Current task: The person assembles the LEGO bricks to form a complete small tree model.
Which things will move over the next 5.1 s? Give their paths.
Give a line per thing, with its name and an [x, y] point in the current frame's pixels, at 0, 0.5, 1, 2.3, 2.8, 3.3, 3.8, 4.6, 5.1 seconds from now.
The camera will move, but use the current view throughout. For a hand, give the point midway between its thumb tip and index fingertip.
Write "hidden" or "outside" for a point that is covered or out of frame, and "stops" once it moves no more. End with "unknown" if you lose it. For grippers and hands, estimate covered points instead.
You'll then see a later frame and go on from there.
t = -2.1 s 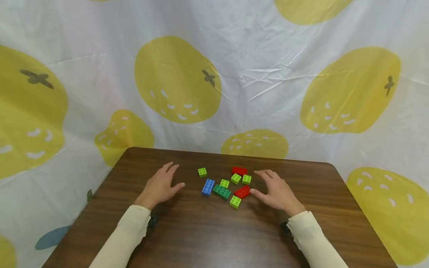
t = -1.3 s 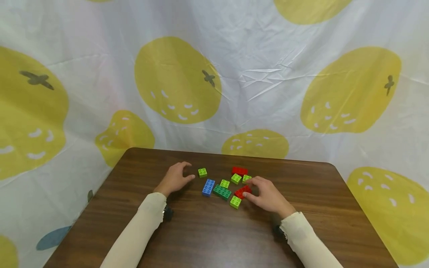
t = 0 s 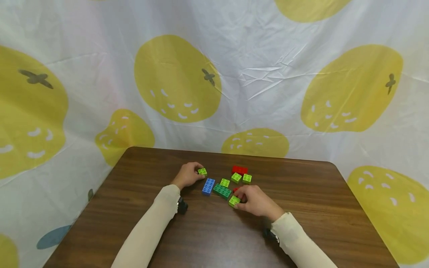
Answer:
lime green square brick: [202, 172] [199, 173] [199, 177] [224, 197] [224, 202] [227, 202] stops
lime green square brick: [234, 201] [233, 202] [231, 205] [228, 207] [228, 209] stops
left hand: [207, 170] [204, 171] [204, 174] [228, 195] [229, 199] [231, 200] stops
right hand: [236, 198] [235, 199] [233, 202] [231, 206] stops

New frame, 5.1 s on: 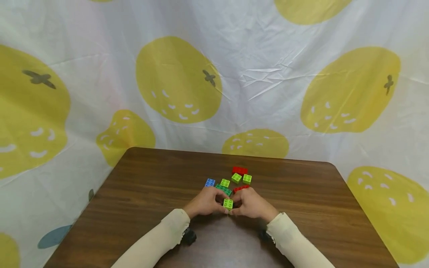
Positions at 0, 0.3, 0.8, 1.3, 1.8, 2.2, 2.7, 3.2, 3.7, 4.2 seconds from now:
lime green square brick: [247, 179] [247, 179] [247, 179] [247, 179] [246, 179] [247, 179] [241, 184] [234, 192] [229, 203] [228, 203]
right hand: [232, 207] [232, 204] [242, 183] [247, 173] [247, 176] [248, 175] [242, 181] [234, 189] [230, 199] [228, 199]

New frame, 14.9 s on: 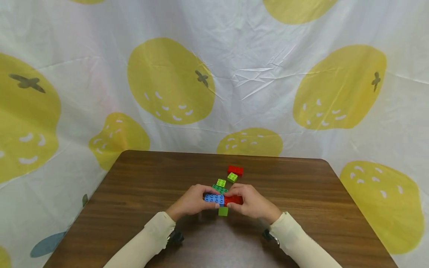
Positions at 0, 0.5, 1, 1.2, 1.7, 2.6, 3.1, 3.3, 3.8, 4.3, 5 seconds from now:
dark green rectangular brick: [221, 189] [221, 189] [221, 189] [221, 189] [218, 190] [216, 191] [211, 186] [210, 184] [214, 190] [218, 195] [219, 197]
left hand: [222, 197] [221, 192] [219, 181] [220, 182] [222, 187] [217, 188] [215, 185] [215, 183] [218, 188] [222, 193] [224, 194]

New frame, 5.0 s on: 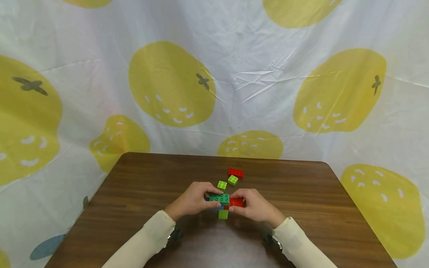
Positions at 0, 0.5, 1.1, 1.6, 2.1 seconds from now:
right hand: [230, 201] [230, 202] [231, 197] [233, 179] [234, 175]

